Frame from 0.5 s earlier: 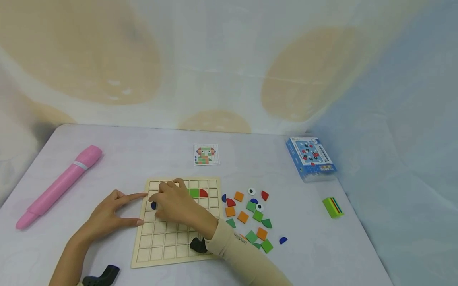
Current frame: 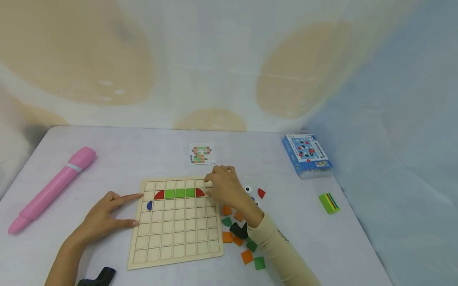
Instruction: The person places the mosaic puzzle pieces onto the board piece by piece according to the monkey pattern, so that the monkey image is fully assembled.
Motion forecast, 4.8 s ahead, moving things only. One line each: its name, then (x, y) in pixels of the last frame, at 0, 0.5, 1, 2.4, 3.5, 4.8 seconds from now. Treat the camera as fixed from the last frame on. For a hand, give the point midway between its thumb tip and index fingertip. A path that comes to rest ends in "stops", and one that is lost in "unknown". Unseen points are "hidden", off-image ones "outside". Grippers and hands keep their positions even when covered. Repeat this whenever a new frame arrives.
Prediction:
orange square tile: (235, 195) (235, 195) (233, 193) (158, 205) stops
right hand: (206, 188) (236, 194) (235, 195) (162, 206) (162, 206) (231, 188)

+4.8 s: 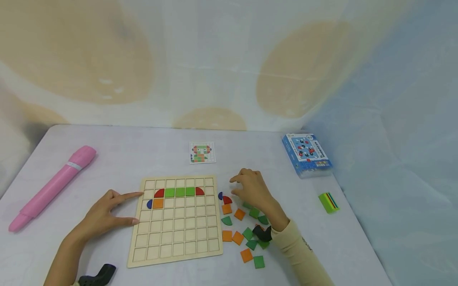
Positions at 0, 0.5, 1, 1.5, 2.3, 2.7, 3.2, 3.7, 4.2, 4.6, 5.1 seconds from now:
white round eye tile: (248, 188) (248, 188) (248, 188) (241, 187) (181, 198) (169, 201) stops
right hand: (231, 187) (250, 185) (249, 189) (243, 188) (182, 199) (171, 204) (170, 205) (175, 202) (224, 192) (249, 193) (257, 203)

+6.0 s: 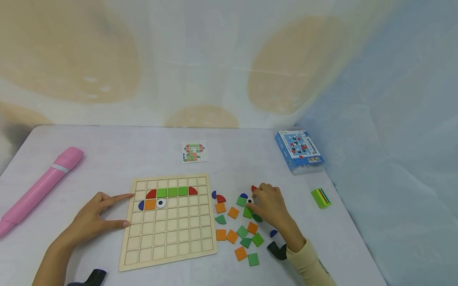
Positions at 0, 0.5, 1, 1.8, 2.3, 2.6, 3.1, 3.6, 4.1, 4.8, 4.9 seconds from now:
white round eye tile: (250, 201) (250, 200) (222, 194) (183, 201) stops
orange square tile: (220, 207) (220, 207) (220, 207) (220, 207) (220, 207) (220, 207) (220, 207) (220, 208) (221, 208) (201, 202) (196, 202)
right hand: (250, 203) (250, 201) (223, 196) (185, 202) (184, 203) (185, 203) (225, 197) (223, 207) (221, 210) (202, 202) (198, 202)

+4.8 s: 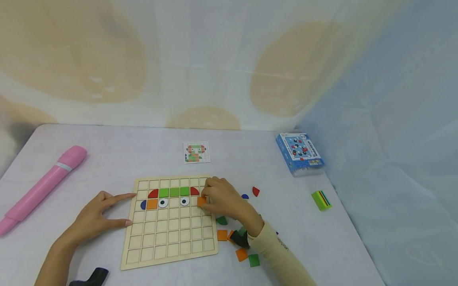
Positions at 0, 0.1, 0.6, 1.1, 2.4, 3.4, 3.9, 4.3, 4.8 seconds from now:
blue semicircle tile: (245, 196) (245, 196) (245, 196) (245, 196) hidden (248, 197) (225, 197) (207, 198) (202, 199)
right hand: (203, 202) (200, 202) (197, 200) (197, 202) (247, 197) (248, 199) (226, 200) (206, 199) (202, 199)

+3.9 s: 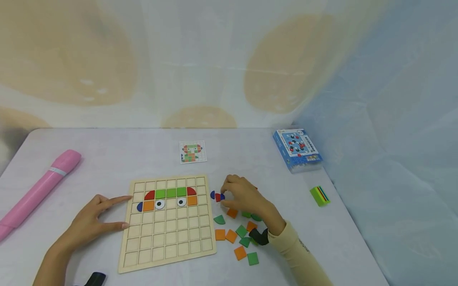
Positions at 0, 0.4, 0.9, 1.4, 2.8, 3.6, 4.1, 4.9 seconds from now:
blue semicircle tile: (223, 196) (204, 198) (200, 199) stops
right hand: (224, 199) (203, 199) (200, 199) (200, 202) (199, 201) (203, 200) (202, 200) (226, 194)

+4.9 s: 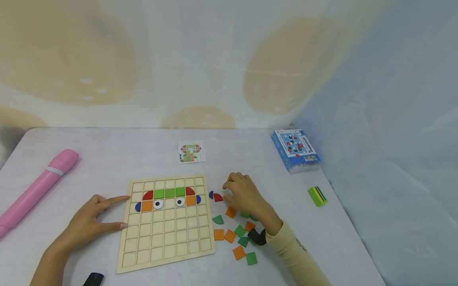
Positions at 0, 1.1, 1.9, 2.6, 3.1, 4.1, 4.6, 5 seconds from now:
red quarter-circle tile: (218, 198) (220, 196) (219, 198) (174, 206) (148, 219) (144, 217) stops
right hand: (225, 194) (221, 196) (222, 198) (177, 206) (152, 219) (147, 214) (147, 220) (145, 219)

